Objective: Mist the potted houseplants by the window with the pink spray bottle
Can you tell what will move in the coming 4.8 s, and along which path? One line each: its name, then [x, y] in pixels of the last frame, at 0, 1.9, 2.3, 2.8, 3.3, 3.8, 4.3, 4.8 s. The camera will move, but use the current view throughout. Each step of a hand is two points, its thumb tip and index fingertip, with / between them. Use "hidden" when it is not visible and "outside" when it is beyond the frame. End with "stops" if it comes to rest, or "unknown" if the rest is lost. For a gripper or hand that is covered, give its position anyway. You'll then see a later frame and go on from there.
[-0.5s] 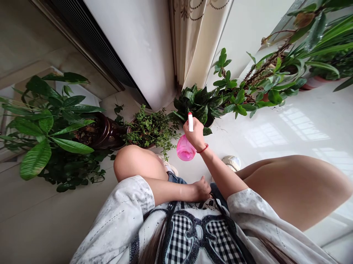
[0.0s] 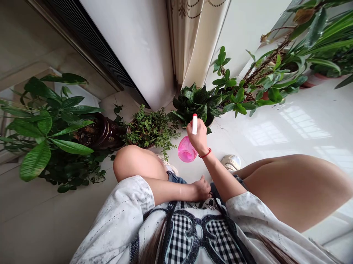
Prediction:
pink spray bottle: [188, 145] [192, 158] [193, 158] [194, 157] [200, 158] [211, 157] [211, 155] [214, 154]
right hand: [189, 125]/[191, 127] [188, 145]/[190, 146] [191, 143]/[193, 145] [194, 142]/[194, 143] [204, 148]/[202, 144] [214, 148]/[210, 141] [214, 145]/[211, 140] [220, 143]/[217, 137]

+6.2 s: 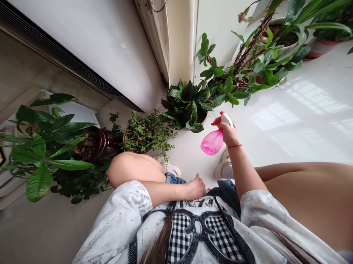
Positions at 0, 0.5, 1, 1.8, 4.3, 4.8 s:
pink spray bottle: [213, 139] [217, 131] [201, 131] [187, 143] [251, 132] [299, 130]
right hand: [218, 123]/[218, 116] [217, 112]/[217, 104] [200, 108]/[202, 101] [187, 124]/[187, 117] [256, 113]/[251, 107] [295, 108]/[289, 106]

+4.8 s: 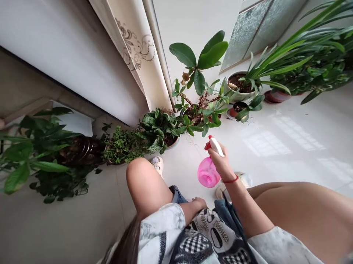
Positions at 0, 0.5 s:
pink spray bottle: [210, 168] [242, 160]
right hand: [209, 151]/[208, 148] [237, 140]/[234, 136]

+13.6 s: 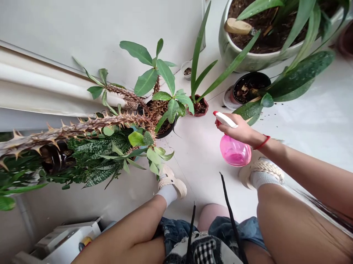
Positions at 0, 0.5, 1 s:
left hand: [184, 189]/[183, 179] [181, 185]/[175, 173] [189, 194]/[196, 181]

